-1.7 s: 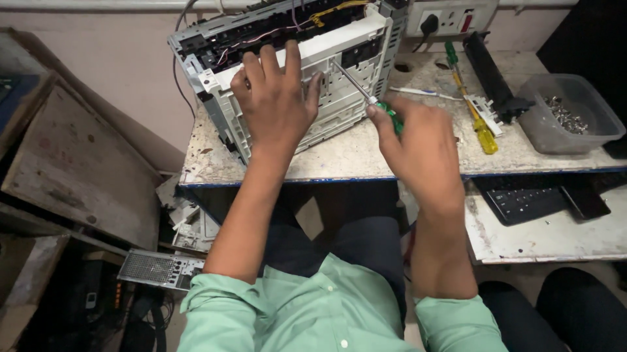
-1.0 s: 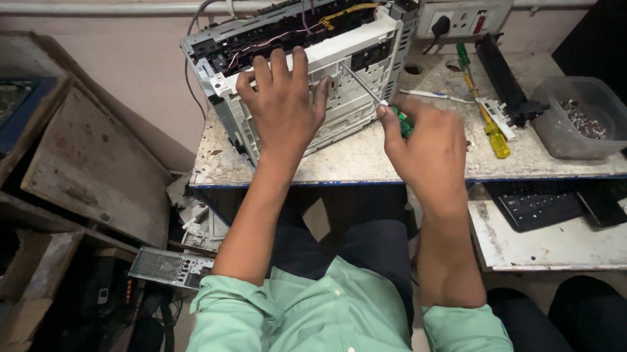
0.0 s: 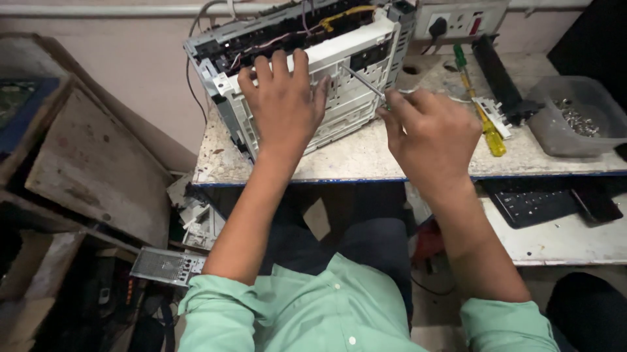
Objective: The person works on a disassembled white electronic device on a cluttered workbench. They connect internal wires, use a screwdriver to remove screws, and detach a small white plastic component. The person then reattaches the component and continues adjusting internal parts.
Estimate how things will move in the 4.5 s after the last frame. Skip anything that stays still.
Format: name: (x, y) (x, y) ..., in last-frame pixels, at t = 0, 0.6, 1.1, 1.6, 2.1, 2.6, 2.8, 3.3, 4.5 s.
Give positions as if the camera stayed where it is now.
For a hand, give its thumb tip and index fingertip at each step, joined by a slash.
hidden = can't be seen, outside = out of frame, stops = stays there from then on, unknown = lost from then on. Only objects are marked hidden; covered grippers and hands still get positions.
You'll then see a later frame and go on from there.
left hand: (324, 78)/(296, 53) (346, 78)/(316, 39) (356, 73)/(312, 52) (353, 49)/(317, 51) (358, 64)/(321, 53) (355, 61)/(316, 50) (353, 60)/(312, 53) (349, 64)/(313, 50) (360, 97)/(367, 82)
right hand: (381, 110)/(390, 91) (384, 107)/(390, 96) (391, 107)/(389, 91) (380, 117)/(397, 94) (403, 112)/(398, 88) (385, 113)/(389, 92) (388, 106)/(396, 101) (389, 108)/(390, 96) (383, 115)/(394, 98)

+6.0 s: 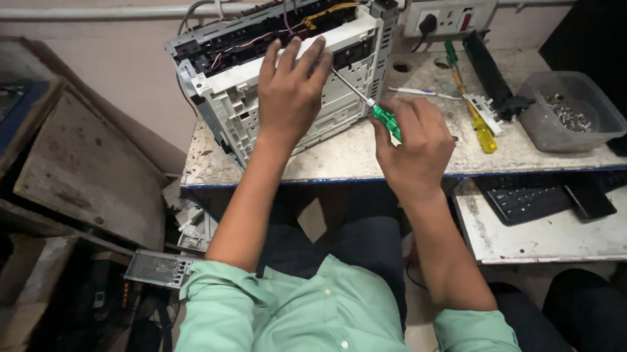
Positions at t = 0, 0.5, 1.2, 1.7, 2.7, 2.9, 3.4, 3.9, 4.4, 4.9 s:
green-handled screwdriver: (369, 102) (369, 103) (465, 118) (472, 118) (339, 139) (337, 133) (336, 131) (341, 132) (340, 130) (346, 115)
left hand: (318, 66)/(326, 51) (322, 71)/(327, 59) (364, 143)/(371, 136) (404, 126)/(413, 101) (312, 107)/(285, 43) (320, 93)/(288, 41) (324, 90)/(284, 40) (326, 88)/(286, 45) (331, 88)/(288, 47) (333, 84)/(296, 52)
right hand: (374, 119)/(386, 104) (367, 114)/(394, 80) (457, 128)/(471, 118) (465, 120)/(477, 113) (348, 152)/(345, 135) (340, 148)/(345, 126) (338, 147)/(342, 124) (341, 144)/(342, 120) (343, 145)/(343, 120) (349, 123)/(357, 121)

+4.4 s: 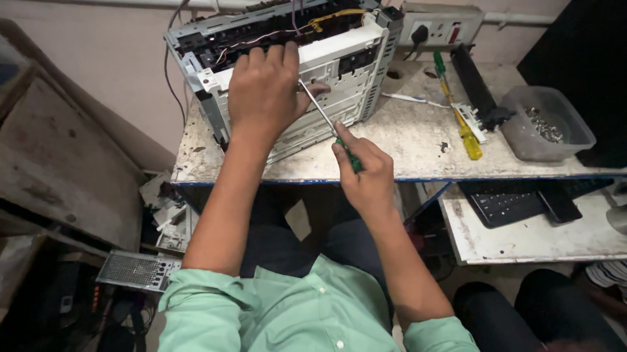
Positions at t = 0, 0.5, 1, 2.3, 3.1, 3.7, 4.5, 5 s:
green-handled screwdriver: (334, 132) (342, 117) (344, 103) (333, 108) (333, 111) (335, 101) stops
left hand: (325, 90)/(285, 46) (327, 86)/(291, 52) (322, 84)/(291, 44) (321, 78)/(288, 48) (318, 74)/(289, 43) (297, 77)/(314, 67) (289, 81)/(321, 67) (289, 78)/(302, 74)
right hand: (336, 147)/(337, 122) (345, 125)/(352, 124) (347, 117)/(357, 106) (344, 127)/(335, 107) (344, 125)/(352, 106) (336, 129)/(349, 95) (351, 121)/(333, 89) (338, 109)/(346, 108)

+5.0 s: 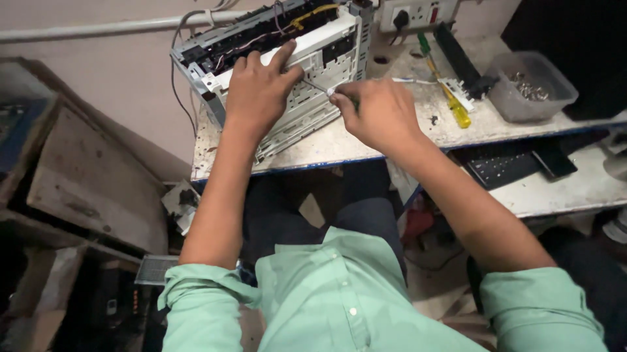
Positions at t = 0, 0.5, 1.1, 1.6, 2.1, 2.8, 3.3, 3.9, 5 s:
green-handled screwdriver: (330, 92) (329, 93) (322, 103) (327, 103) (326, 102) (326, 102) (324, 101) (327, 103) (328, 106)
left hand: (284, 78)/(296, 72) (288, 78)/(300, 76) (289, 97)/(295, 77) (284, 85)/(295, 84) (300, 94)/(283, 48) (298, 92)/(288, 50) (313, 107)/(322, 88) (313, 104)/(318, 91) (311, 98)/(312, 87)
right hand: (332, 99)/(339, 97) (339, 107)/(333, 88) (326, 113)/(324, 100) (326, 113)/(343, 117) (334, 114)/(334, 97) (333, 113)/(330, 96) (330, 117)/(329, 99) (326, 115)/(344, 114) (329, 120)/(340, 110)

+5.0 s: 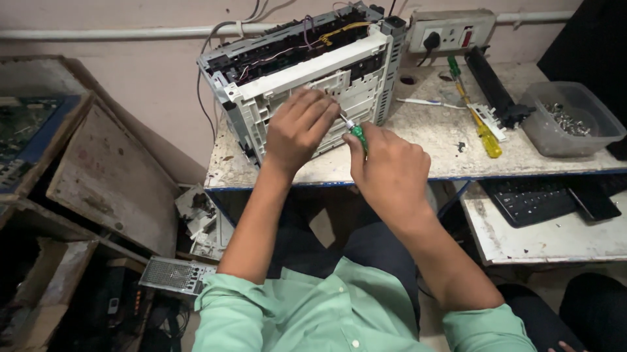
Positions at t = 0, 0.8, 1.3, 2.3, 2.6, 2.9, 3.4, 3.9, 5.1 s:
green-handled screwdriver: (350, 123) (357, 123) (362, 126) (353, 134) (375, 132) (373, 130) (379, 129) (378, 148) (354, 209)
small white plastic component with gray pad: (331, 83) (331, 83) (331, 83) (331, 83) (332, 122) (333, 158) (334, 210) (316, 193) (212, 229)
left hand: (332, 113)/(334, 102) (303, 93)/(302, 80) (303, 91)/(301, 79) (317, 156)/(331, 134) (342, 219)/(345, 195) (340, 212)/(345, 182) (341, 217)/(340, 191) (309, 213)/(317, 174) (194, 264)/(199, 223)
right hand: (349, 137)/(362, 129) (348, 136)/(362, 118) (351, 143)/(358, 126) (343, 145)/(349, 143) (354, 139)/(357, 141) (351, 141)/(354, 144) (358, 138)/(360, 140) (375, 165)/(384, 173) (357, 188)/(342, 191)

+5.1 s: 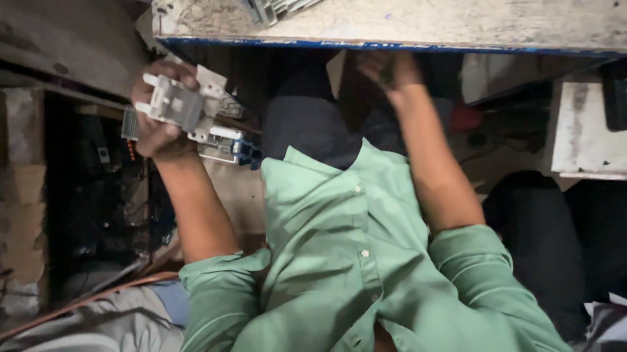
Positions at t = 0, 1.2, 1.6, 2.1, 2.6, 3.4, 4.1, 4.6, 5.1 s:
green-handled screwdriver: (388, 70) outside outside outside stops
small white plastic component with gray pad: (183, 103) outside outside outside outside outside outside outside outside
left hand: (174, 130)/(168, 73) (409, 10)/outside outside outside outside outside outside outside outside
right hand: (387, 24)/(365, 26) outside outside outside (444, 11)/outside (438, 17)/outside outside outside (455, 7)/outside

